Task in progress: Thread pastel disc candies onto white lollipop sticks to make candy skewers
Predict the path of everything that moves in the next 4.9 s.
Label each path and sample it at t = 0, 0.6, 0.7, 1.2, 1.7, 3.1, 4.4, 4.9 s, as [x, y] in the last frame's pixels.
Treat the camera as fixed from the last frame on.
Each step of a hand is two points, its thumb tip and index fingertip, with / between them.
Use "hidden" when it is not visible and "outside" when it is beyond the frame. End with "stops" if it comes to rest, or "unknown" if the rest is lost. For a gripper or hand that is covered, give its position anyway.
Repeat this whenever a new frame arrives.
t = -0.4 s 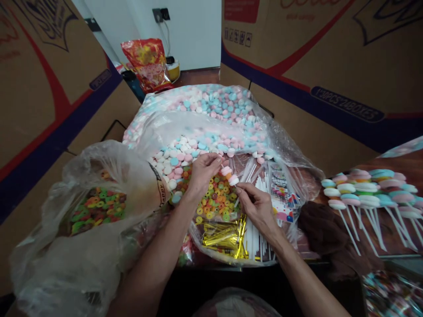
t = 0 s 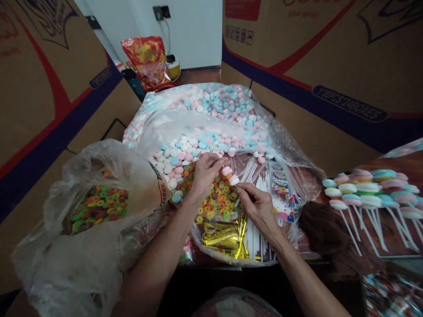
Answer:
white lollipop stick with candies: [235, 181] [236, 181] [237, 181] [242, 182] [248, 179] [249, 177] [241, 183] [242, 181]
pink disc candy: [227, 171] [228, 171] [229, 172] [236, 174] [243, 170] [244, 168] [235, 174] [237, 174]
left hand: [229, 158]/[219, 158] [230, 161]/[223, 159] [231, 162]/[224, 161] [236, 163]/[233, 164] [220, 155]/[225, 153] [228, 162]/[234, 164] [227, 166]/[233, 163] [229, 169]/[237, 163]
right hand: [238, 189]/[233, 187] [239, 189]/[235, 189] [240, 189]/[236, 191] [244, 187]/[241, 193] [248, 184]/[247, 194] [249, 183]/[247, 189] [242, 188]/[244, 198] [244, 187]/[245, 197]

